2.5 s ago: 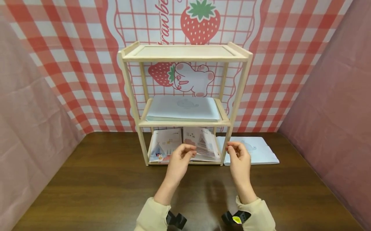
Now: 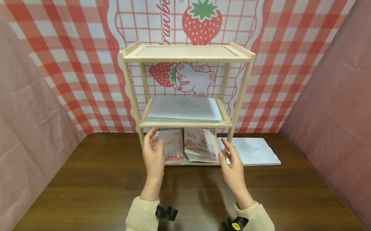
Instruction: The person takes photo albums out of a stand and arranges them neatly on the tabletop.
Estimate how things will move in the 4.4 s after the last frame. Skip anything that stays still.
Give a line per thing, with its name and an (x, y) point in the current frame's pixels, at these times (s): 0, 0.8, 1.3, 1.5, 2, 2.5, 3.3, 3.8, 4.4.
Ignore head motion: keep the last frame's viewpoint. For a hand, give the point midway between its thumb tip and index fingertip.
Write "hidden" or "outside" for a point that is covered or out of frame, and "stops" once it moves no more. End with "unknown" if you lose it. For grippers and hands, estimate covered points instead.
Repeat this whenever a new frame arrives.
left hand: (162, 133) (155, 127) (155, 121) (155, 119) (157, 116) (157, 116) (157, 118) (158, 122) (158, 125)
right hand: (224, 145) (225, 139) (225, 128) (225, 126) (219, 120) (218, 119) (219, 120) (219, 124) (221, 128)

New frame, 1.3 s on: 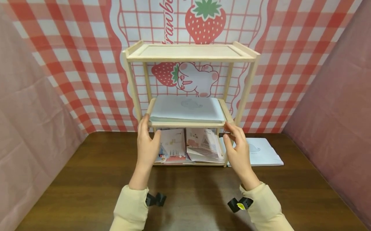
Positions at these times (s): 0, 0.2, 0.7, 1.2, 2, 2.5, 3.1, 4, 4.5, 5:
pale blue whale album: (188, 108) (188, 108) (188, 108) (188, 108) (188, 110) (188, 112) (189, 114) (188, 117) (189, 119) (190, 120)
left hand: (158, 121) (157, 119) (159, 116) (160, 116) (160, 118) (160, 122) (161, 125) (161, 130) (160, 132) (159, 133)
right hand: (228, 129) (228, 127) (222, 121) (221, 119) (222, 120) (222, 125) (224, 129) (226, 134) (227, 137) (228, 138)

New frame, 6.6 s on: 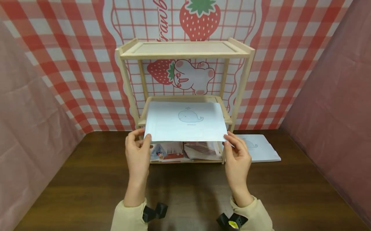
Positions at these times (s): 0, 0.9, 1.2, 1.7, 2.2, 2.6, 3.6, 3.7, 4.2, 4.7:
pale blue whale album: (185, 121) (186, 123) (186, 128) (186, 134) (188, 137) (192, 141) (200, 143) (200, 144) (202, 146) (204, 147)
left hand: (152, 132) (153, 131) (154, 132) (156, 134) (160, 137) (165, 141) (175, 143) (176, 143) (178, 147) (180, 150)
right hand: (228, 138) (229, 138) (227, 140) (224, 141) (222, 142) (224, 142) (232, 140) (232, 140) (233, 139) (237, 140)

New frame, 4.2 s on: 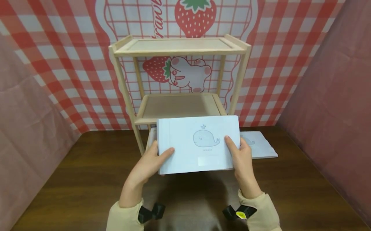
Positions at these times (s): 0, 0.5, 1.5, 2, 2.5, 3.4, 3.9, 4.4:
pale blue whale album: (199, 144) (202, 146) (219, 153) (228, 157) (235, 159) (244, 168) (247, 176) (248, 178)
left hand: (174, 146) (177, 148) (194, 155) (204, 158) (210, 162) (220, 170) (226, 179) (221, 178)
right hand: (230, 137) (234, 138) (250, 144) (261, 146) (267, 149) (279, 159) (282, 167) (282, 170)

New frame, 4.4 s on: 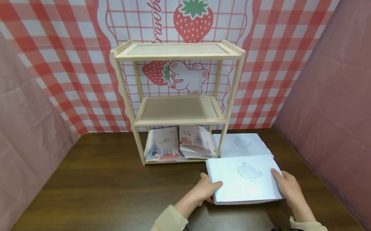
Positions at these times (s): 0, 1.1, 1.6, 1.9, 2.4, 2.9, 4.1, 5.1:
pale blue whale album: (245, 178) (253, 181) (256, 178) (259, 178) stops
left hand: (218, 178) (230, 189) (234, 187) (237, 186) (237, 186) (237, 185) (213, 168) (191, 151)
right hand: (278, 170) (287, 171) (289, 170) (291, 169) (291, 169) (286, 170) (239, 150) (217, 145)

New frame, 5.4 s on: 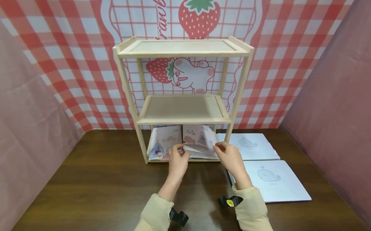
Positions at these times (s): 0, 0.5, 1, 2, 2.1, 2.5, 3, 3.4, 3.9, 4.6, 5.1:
pink illustrated album: (200, 142) (199, 141) (200, 141) (200, 144) (201, 144) (202, 147) (202, 147) (202, 149) (202, 151) (202, 153) (202, 155)
left hand: (190, 149) (189, 149) (191, 149) (189, 151) (189, 152) (188, 153) (188, 154) (190, 155) (189, 158) (193, 157) (192, 159)
right hand: (217, 145) (213, 149) (212, 151) (216, 153) (217, 153) (219, 156) (220, 160) (221, 161) (221, 164) stops

